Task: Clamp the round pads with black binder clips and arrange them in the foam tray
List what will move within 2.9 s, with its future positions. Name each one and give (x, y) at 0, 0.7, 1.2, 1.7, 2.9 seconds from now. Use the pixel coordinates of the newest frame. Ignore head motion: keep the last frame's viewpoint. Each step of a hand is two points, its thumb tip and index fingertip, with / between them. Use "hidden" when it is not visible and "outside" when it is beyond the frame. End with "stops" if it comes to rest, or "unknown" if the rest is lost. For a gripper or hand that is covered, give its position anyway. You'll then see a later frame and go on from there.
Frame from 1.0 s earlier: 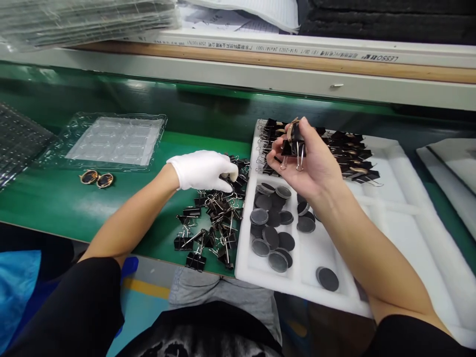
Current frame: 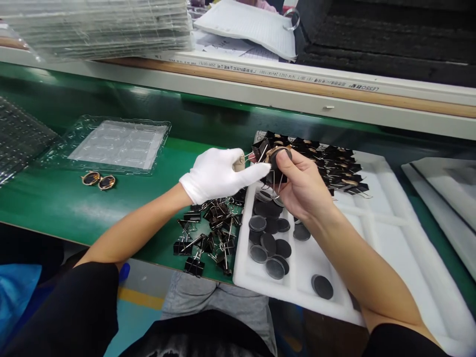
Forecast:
dark round pad on gold watch case: (280, 158) (287, 162) (289, 183) (284, 185) (270, 172)
black binder clip: (274, 178) (299, 165) (299, 182) (295, 186) (280, 176)
black binder clip: (260, 151) (265, 164) (273, 184) (267, 186) (258, 171)
left hand: (266, 166)/(235, 174) (258, 173)/(232, 177) (264, 191)/(238, 190) (259, 194)/(237, 190) (255, 166)/(234, 178)
right hand: (276, 150)/(269, 159) (271, 176)/(278, 172) (275, 197)/(283, 197) (269, 201)/(288, 200) (283, 208)/(280, 143)

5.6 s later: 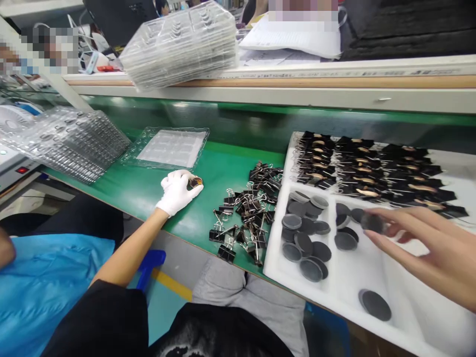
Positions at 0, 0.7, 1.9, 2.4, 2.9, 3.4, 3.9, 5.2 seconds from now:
gold watch case: (194, 182) (290, 164) (292, 169) (289, 175) (294, 177) (319, 144) (313, 148) (301, 164)
dark round pad: (373, 223) (302, 159) (292, 168) (290, 174) (294, 179) (319, 145) (314, 148) (301, 164)
black binder clip: hidden hidden hidden (280, 160) (287, 160) (291, 155) (296, 155) (292, 179)
left hand: (199, 187)/(194, 180) (297, 169)/(293, 148) (258, 188)/(239, 186) (282, 150)/(263, 171) (283, 170)/(250, 169) (284, 160)/(252, 167) (291, 160)/(269, 176) (288, 163)/(255, 174)
right hand: (373, 237)/(366, 219) (295, 170)/(299, 141) (287, 172)/(291, 175) (288, 174)/(283, 176) (285, 181)/(284, 179) (319, 140)/(308, 147) (310, 146)/(299, 150) (296, 161)/(296, 170)

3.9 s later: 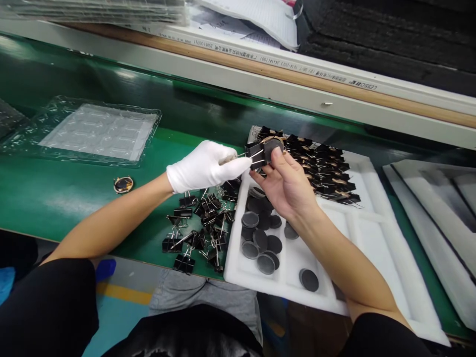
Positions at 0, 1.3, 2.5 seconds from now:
gold watch case: (272, 149) (261, 166) (272, 189)
dark round pad: (273, 150) (262, 167) (272, 192)
black binder clip: (257, 156) (253, 184) (286, 189)
black binder clip: hidden (247, 153) (259, 192)
left hand: (252, 162)/(229, 178) (248, 164)/(214, 175) (252, 200)/(223, 198)
right hand: (270, 147)/(259, 150) (257, 164)/(256, 173) (268, 203)/(268, 203)

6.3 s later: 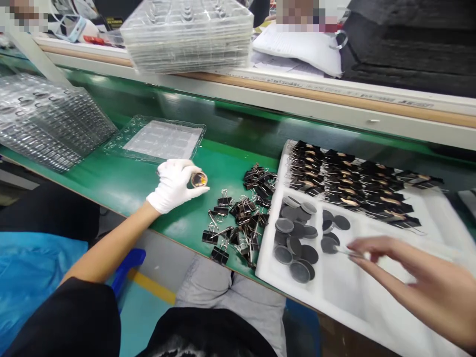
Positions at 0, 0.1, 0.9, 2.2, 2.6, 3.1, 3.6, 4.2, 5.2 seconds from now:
gold watch case: (199, 179) (229, 179) (290, 174) (290, 185) (319, 154) (318, 157) (324, 157) (294, 173) (287, 176)
dark round pad: hidden (321, 217) (286, 176) (290, 192) (318, 159) (315, 161) (326, 159) (293, 178) (288, 183)
black binder clip: hidden hidden hidden (288, 172) (295, 160) (299, 165) (323, 174) (287, 189) hidden
black binder clip: hidden hidden hidden hidden hidden hidden hidden (262, 167) (288, 166)
left hand: (206, 186)/(198, 172) (234, 190)/(226, 171) (279, 188)/(271, 170) (289, 178)/(254, 176) (289, 167)/(260, 172) (293, 174)/(266, 180) (247, 198)/(230, 191) (258, 170)/(246, 169) (288, 155)/(274, 165)

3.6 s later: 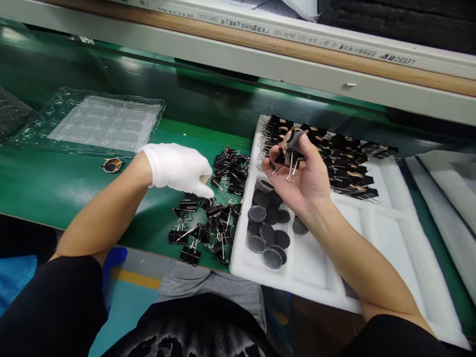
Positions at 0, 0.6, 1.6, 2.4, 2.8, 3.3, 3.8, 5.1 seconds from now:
gold watch case: (293, 140) (259, 166) (253, 170) (231, 161) (229, 157) (231, 158) (259, 151) hidden
dark round pad: (297, 140) (260, 167) (255, 174) (231, 161) (228, 162) (230, 163) (259, 154) hidden
black binder clip: (294, 158) (254, 181) hidden hidden hidden (238, 170) (275, 159) hidden
black binder clip: hidden (229, 153) (255, 152) (212, 140) (219, 151) (224, 152) (247, 145) hidden
left hand: (214, 192)/(194, 186) (223, 158)/(211, 158) (254, 138)/(241, 151) (213, 92)/(191, 121) (217, 108)/(196, 127) (227, 98)/(219, 127) (247, 122)/(253, 135) (146, 155)/(155, 124)
right hand: (299, 130)/(289, 138) (260, 161)/(255, 160) (252, 171)/(249, 166) (224, 160)/(228, 156) (219, 162)/(222, 156) (217, 165)/(224, 156) (259, 170)/(278, 116) unknown

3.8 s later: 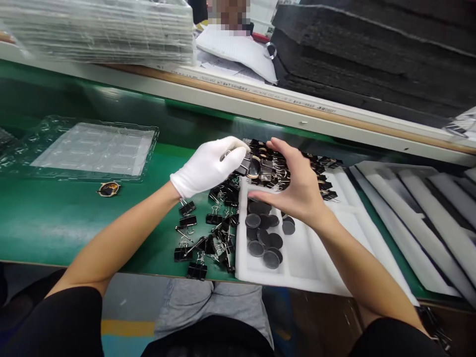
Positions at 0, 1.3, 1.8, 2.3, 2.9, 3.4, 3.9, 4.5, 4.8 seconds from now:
gold watch case: (109, 188) (109, 188) (109, 188) (109, 188) (110, 190) (151, 199) (182, 191) (241, 179) (242, 169)
dark round pad: hidden hidden hidden hidden (285, 212) (288, 219) (291, 200) (242, 176) (244, 170)
left hand: (244, 148)/(247, 157) (151, 176)/(162, 150) unknown

